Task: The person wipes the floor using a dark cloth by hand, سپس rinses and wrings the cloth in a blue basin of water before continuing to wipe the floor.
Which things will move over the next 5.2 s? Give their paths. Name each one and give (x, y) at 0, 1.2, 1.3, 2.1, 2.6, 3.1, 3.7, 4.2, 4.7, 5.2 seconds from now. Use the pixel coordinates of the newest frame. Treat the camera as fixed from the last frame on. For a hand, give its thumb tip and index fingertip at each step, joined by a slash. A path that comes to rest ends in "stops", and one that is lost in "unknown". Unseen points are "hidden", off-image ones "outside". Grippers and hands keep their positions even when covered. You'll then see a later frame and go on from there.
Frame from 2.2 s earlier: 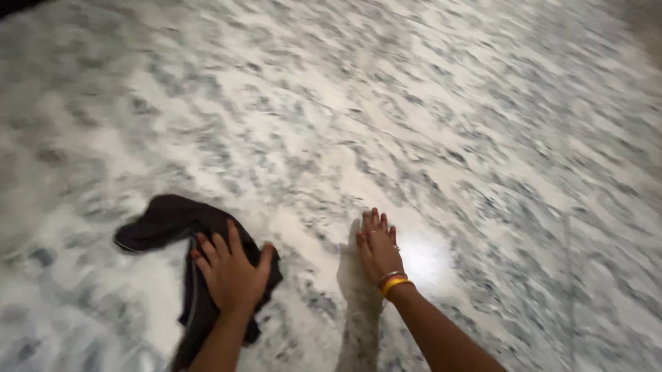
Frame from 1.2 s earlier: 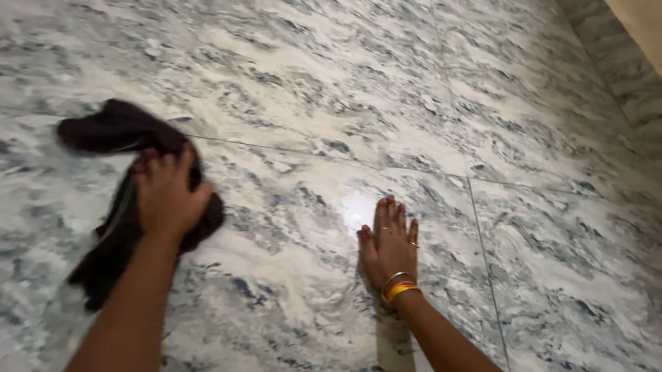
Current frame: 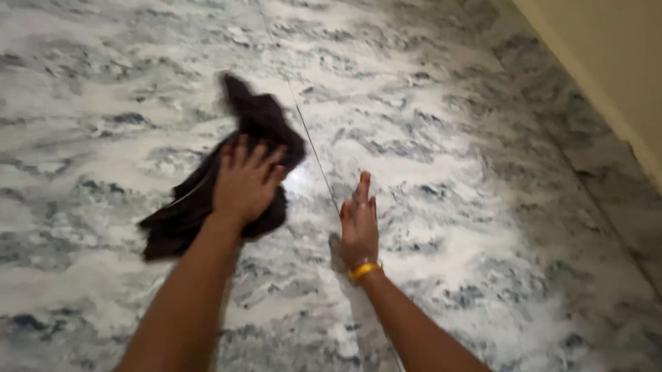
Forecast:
dark cloth: (238, 178) outside outside (262, 349) outside outside outside outside (373, 319) (411, 231)
left hand: (281, 174)/(282, 150) outside outside (302, 336)/(287, 299) outside outside outside outside (394, 287)/(357, 281) (439, 223)/(433, 196)
right hand: (347, 206)/(367, 179) (153, 325)/(194, 264) outside/(141, 303) outside/(426, 357) outside outside outside outside/(450, 349) (557, 339)/(582, 326) (573, 339)/(601, 325)

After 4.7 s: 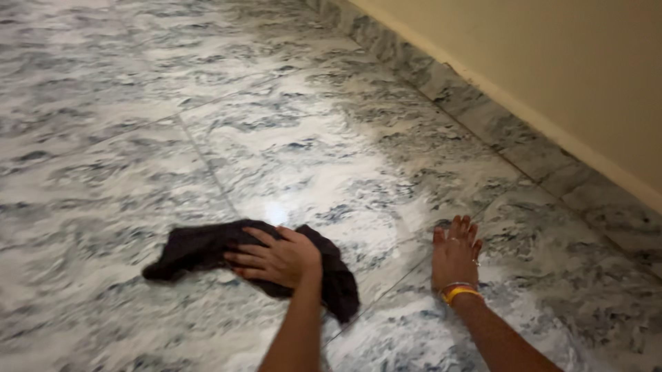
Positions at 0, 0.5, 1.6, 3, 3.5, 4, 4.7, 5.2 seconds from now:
dark cloth: (267, 256) (298, 183) (383, 329) (639, 352) (621, 355) outside outside outside
left hand: (279, 225)/(244, 227) (320, 170)/(310, 150) (402, 325)/(375, 308) outside (653, 357)/(632, 327) outside outside outside
right hand: (437, 231)/(459, 215) (449, 226)/(471, 208) (535, 293)/(535, 272) outside outside outside outside outside

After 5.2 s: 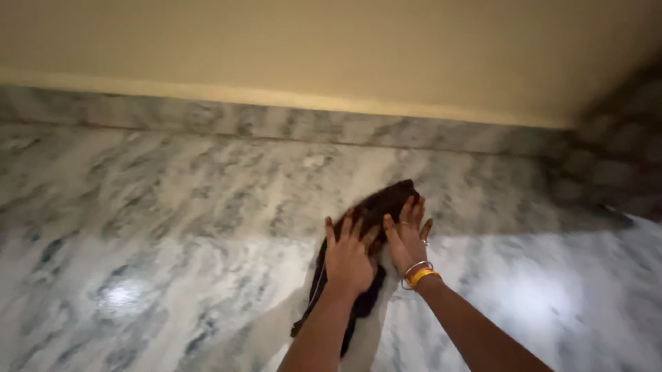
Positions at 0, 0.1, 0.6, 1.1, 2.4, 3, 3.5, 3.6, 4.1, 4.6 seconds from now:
dark cloth: (354, 253) (321, 235) (102, 335) outside (401, 306) (134, 351) outside outside outside outside
left hand: (370, 254)/(372, 222) (335, 226)/(330, 201) (91, 303)/(60, 298) outside (433, 307)/(425, 275) (150, 342)/(146, 310) outside outside outside outside
right hand: (385, 218)/(411, 196) (355, 211)/(379, 185) (233, 254)/(248, 213) (275, 305)/(282, 258) (420, 259)/(428, 235) (154, 290)/(179, 261) outside outside outside outside

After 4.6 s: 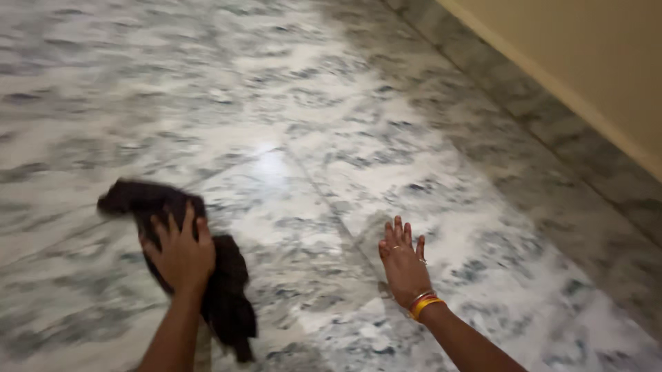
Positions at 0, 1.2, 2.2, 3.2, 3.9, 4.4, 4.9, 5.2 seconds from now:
dark cloth: (197, 253) outside (278, 323) (62, 314) outside outside outside outside
left hand: (205, 221)/(191, 203) outside (313, 306)/(303, 279) (57, 274)/(21, 272) outside outside outside outside
right hand: (381, 247)/(390, 224) (485, 346)/(504, 328) (369, 243)/(372, 222) (270, 227)/(272, 205) (304, 233)/(290, 207) (285, 286)/(281, 255) (232, 321)/(213, 293) (178, 361)/(180, 313)

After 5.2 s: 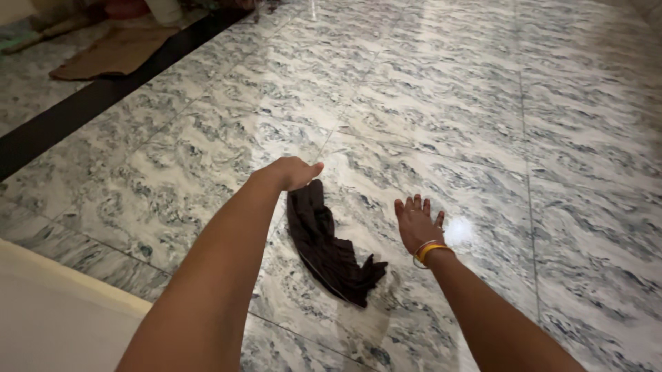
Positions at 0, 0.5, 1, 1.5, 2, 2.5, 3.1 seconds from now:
dark cloth: (325, 248) (325, 248) (325, 246) (402, 268) outside outside (289, 285)
left hand: (321, 167)/(303, 182) (303, 224)/(298, 218) (346, 233)/(309, 215) (431, 266)/(410, 234) outside outside (307, 270)/(276, 255)
right hand: (399, 208)/(408, 197) (381, 227)/(390, 214) (441, 277)/(455, 262) (481, 326)/(500, 312) outside outside (479, 352)/(499, 339)

